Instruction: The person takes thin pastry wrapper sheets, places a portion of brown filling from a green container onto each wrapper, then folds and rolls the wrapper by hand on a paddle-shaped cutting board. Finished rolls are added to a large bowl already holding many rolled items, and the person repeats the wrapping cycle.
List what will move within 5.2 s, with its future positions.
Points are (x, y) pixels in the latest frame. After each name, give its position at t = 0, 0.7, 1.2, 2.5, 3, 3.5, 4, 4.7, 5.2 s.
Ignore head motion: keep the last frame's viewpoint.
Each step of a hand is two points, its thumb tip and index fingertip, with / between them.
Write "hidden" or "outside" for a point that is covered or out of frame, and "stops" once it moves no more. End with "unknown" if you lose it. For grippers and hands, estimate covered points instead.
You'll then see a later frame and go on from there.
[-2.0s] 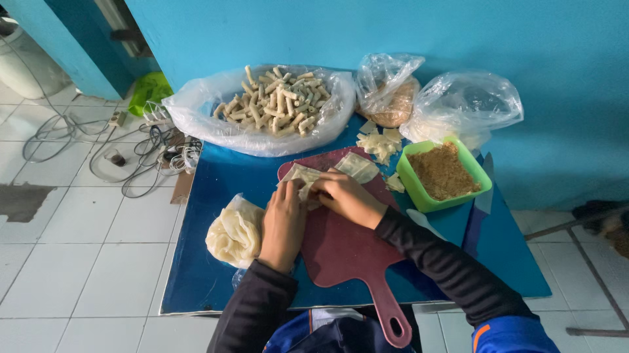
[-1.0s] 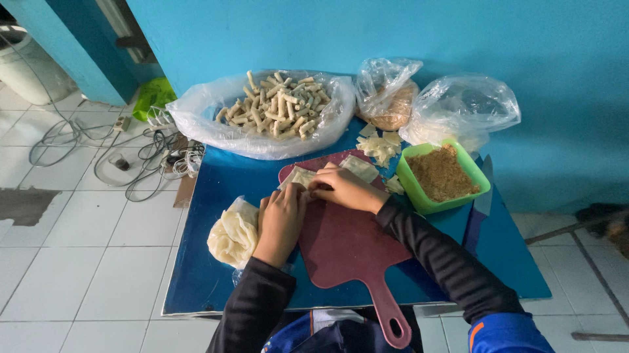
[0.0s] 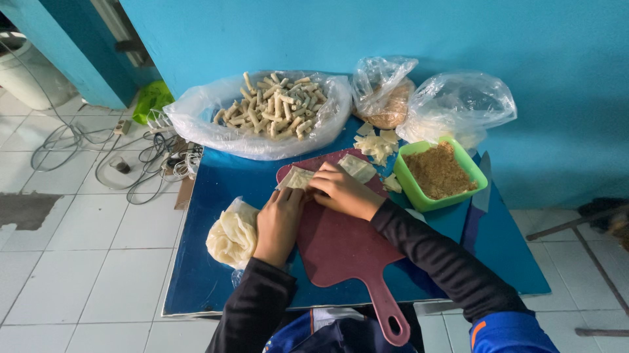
thin pastry wrapper: (301, 182) (301, 181) (301, 180) (312, 169) hidden hidden hidden hidden hidden
left hand: (305, 197)/(301, 198) (301, 195)/(298, 189) (299, 196)/(298, 190) (294, 200)/(287, 178) (311, 205)/(312, 194) (291, 202)/(292, 186) (285, 206)/(283, 196) (297, 199)/(288, 199) (298, 197)/(291, 191)
right hand: (316, 198)/(310, 190) (314, 190)/(311, 183) (314, 189)/(312, 184) (320, 171)/(314, 170) (426, 157)/(430, 159) (429, 180)/(427, 175) (421, 154)/(422, 153) (305, 194)/(303, 187) (307, 186)/(304, 183)

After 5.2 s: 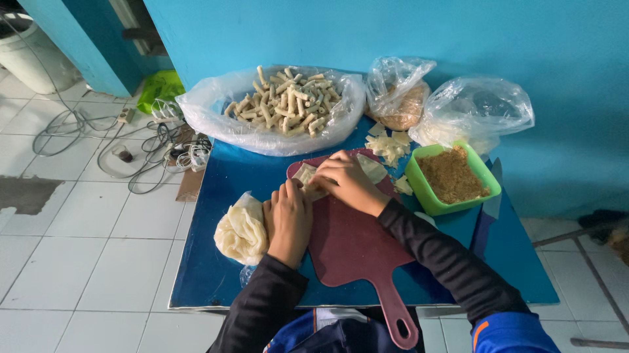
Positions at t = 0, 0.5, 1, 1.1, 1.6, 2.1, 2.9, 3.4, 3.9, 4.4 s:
left hand: (307, 194)/(301, 188) (304, 192)/(299, 187) (302, 190)/(298, 184) (303, 191)/(298, 182) (304, 192)/(298, 181) (304, 191)/(299, 180) (304, 189)/(299, 177) (311, 187)/(309, 178) (316, 191)/(310, 178) (310, 191)/(304, 184)
right hand: (316, 184)/(314, 180) (318, 192)/(313, 185) (314, 184)/(313, 177) (317, 185)/(312, 177) (317, 183)/(322, 176) (327, 182)/(313, 177) (335, 177)/(330, 174) (330, 181)/(337, 178) (319, 185)/(319, 178) (324, 192)/(320, 185)

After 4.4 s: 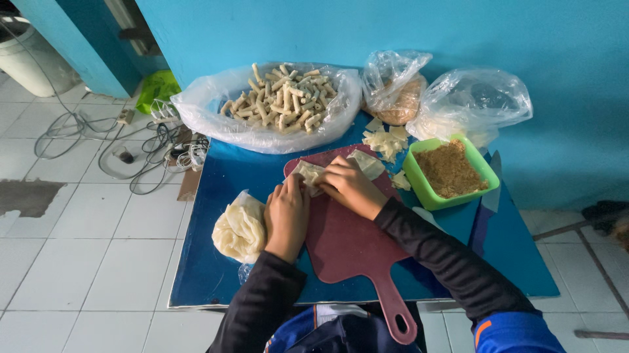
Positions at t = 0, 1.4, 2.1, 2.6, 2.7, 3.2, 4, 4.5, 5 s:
thin pastry wrapper: (310, 176) (309, 173) (308, 170) (307, 170) (306, 170) (305, 169) (314, 156) (319, 157) (325, 162)
left hand: (307, 188)/(302, 181) (306, 188)/(307, 184) (305, 183)/(303, 170) (305, 181)/(302, 175) (303, 187)/(302, 172) (300, 187)/(300, 167) (296, 188)/(294, 159) stops
right hand: (322, 188)/(318, 182) (325, 186)/(320, 179) (320, 178)/(317, 169) (319, 180)/(316, 172) (319, 176)/(315, 169) (318, 176)/(310, 166) (323, 157)/(322, 152) (336, 156)/(325, 159) (337, 160)/(326, 163)

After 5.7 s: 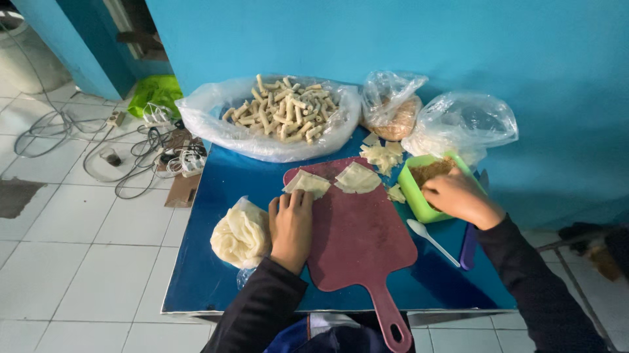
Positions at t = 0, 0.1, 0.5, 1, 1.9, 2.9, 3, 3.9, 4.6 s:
left hand: (305, 210)/(309, 197) (305, 208)/(309, 196) (310, 211)/(312, 202) (290, 205)/(288, 195) (304, 201)/(294, 195) (299, 194)/(293, 188) (300, 194)/(293, 188) (309, 194)/(303, 187) (307, 197)/(300, 190)
right hand: (424, 193)/(425, 194) (425, 196)/(425, 196) (428, 197)/(426, 193) (433, 177)/(434, 174) (312, 194)/(309, 188) (314, 191)/(315, 184) (315, 189)/(313, 184) (327, 187)/(333, 182) (318, 196)/(314, 190)

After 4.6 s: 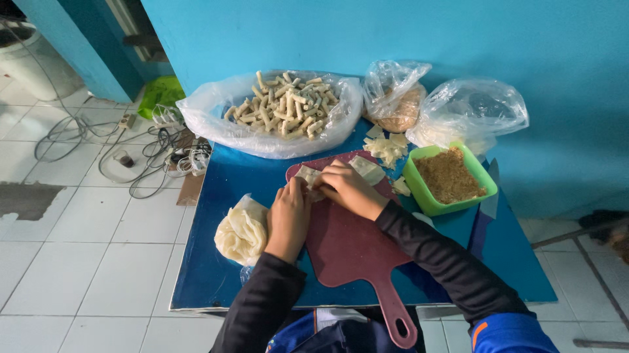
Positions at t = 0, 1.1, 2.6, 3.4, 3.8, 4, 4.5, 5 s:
thin pastry wrapper: (310, 180) (308, 177) (307, 174) (306, 175) (305, 173) (307, 170) (328, 170) (342, 196)
left hand: (311, 193)/(303, 186) (309, 185)/(307, 185) (303, 191)/(305, 182) (300, 192)/(298, 171) (296, 190)/(298, 166) (295, 188)/(286, 159) (299, 195)/(287, 159) (302, 194)/(291, 158)
right hand: (321, 191)/(318, 185) (319, 186)/(319, 179) (318, 184)/(317, 177) (319, 182)/(312, 174) (318, 179)/(306, 166) (315, 172)/(311, 164) (339, 169)/(323, 166) (349, 196)/(328, 196)

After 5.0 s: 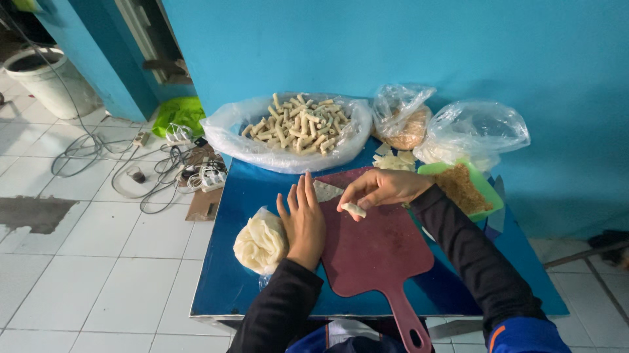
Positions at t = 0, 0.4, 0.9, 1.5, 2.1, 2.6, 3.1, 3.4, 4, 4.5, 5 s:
thin pastry wrapper: (384, 186) (384, 186) (377, 185) (380, 189) (375, 198) (366, 197) (371, 197) (374, 197) (382, 197) stops
left hand: (314, 207)/(305, 173) (316, 208)/(316, 178) (356, 208)/(362, 198) (354, 206)/(357, 201) (349, 210)/(338, 205) (354, 213)/(342, 203) (353, 206)/(345, 199) (357, 206)/(348, 199) (365, 209)/(355, 201) stops
right hand: (361, 209)/(340, 209) (363, 129)/(368, 118) (446, 201)/(447, 198) (445, 197)/(447, 197) (389, 189)/(390, 189) (367, 212)/(363, 204) (364, 211)/(366, 205) (370, 208)/(366, 202) (386, 201)/(381, 196) (382, 205)/(390, 200) (381, 207)/(389, 199)

